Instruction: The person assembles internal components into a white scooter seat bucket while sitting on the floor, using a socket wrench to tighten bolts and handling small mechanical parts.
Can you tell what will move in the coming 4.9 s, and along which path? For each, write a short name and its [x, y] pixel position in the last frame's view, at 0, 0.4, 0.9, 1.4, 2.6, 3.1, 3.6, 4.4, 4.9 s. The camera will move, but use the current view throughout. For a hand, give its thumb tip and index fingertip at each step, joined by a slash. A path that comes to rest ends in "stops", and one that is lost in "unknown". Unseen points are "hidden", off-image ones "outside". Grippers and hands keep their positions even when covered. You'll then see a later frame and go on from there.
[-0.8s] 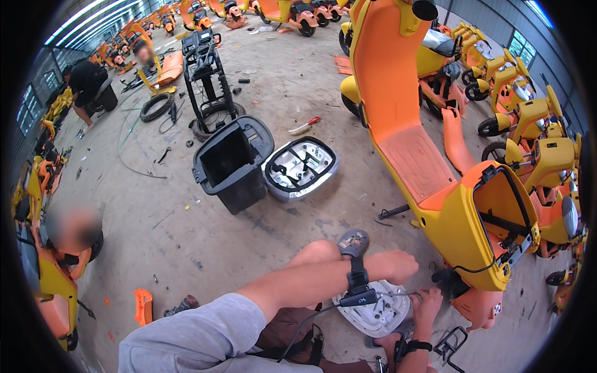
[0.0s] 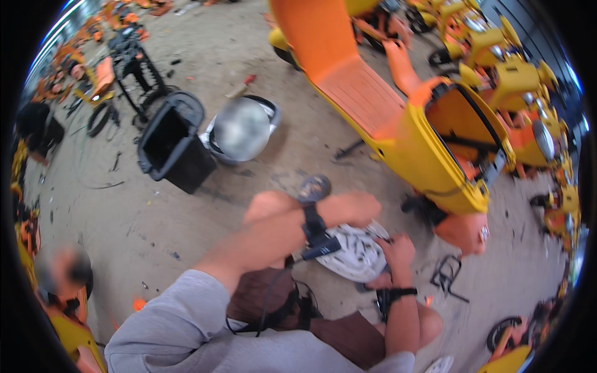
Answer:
silver socket wrench: [382, 238] [384, 228] [397, 216] [395, 225] hidden hidden hidden hidden hidden
left hand: [367, 222]/[369, 218] [369, 223]/[373, 213] [370, 219]/[369, 210] [368, 217]/[368, 208] [371, 221]/[371, 211] [388, 230]/[389, 223] [393, 227]/[393, 217] [382, 219]/[378, 215] [392, 225]/[392, 221]
right hand: [380, 241]/[392, 244] [378, 231]/[383, 236] [391, 225]/[396, 223] [385, 220]/[375, 228] [386, 224]/[392, 220] [382, 238]/[391, 235] [382, 231]/[388, 232] [366, 230]/[371, 230] [372, 230]/[376, 233]

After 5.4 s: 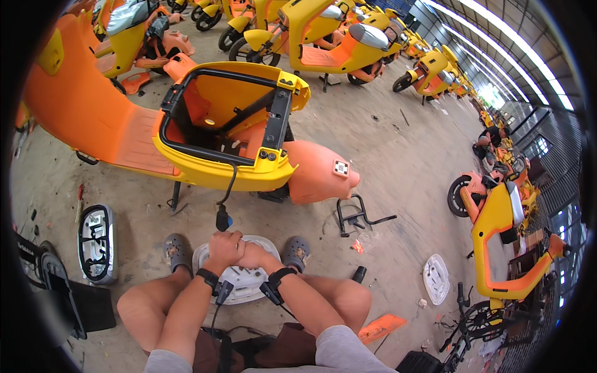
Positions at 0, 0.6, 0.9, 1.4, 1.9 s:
silver socket wrench: hidden hidden hidden [252, 242] [255, 264]
left hand: [239, 241]/[237, 239] [239, 239]/[238, 236] [233, 243]/[235, 229] [186, 269]/[193, 269] [198, 270]/[205, 270]
right hand: [228, 264]/[234, 259] [226, 253]/[237, 248] [230, 256]/[238, 256] [250, 258]/[254, 256] [255, 276]/[259, 274]

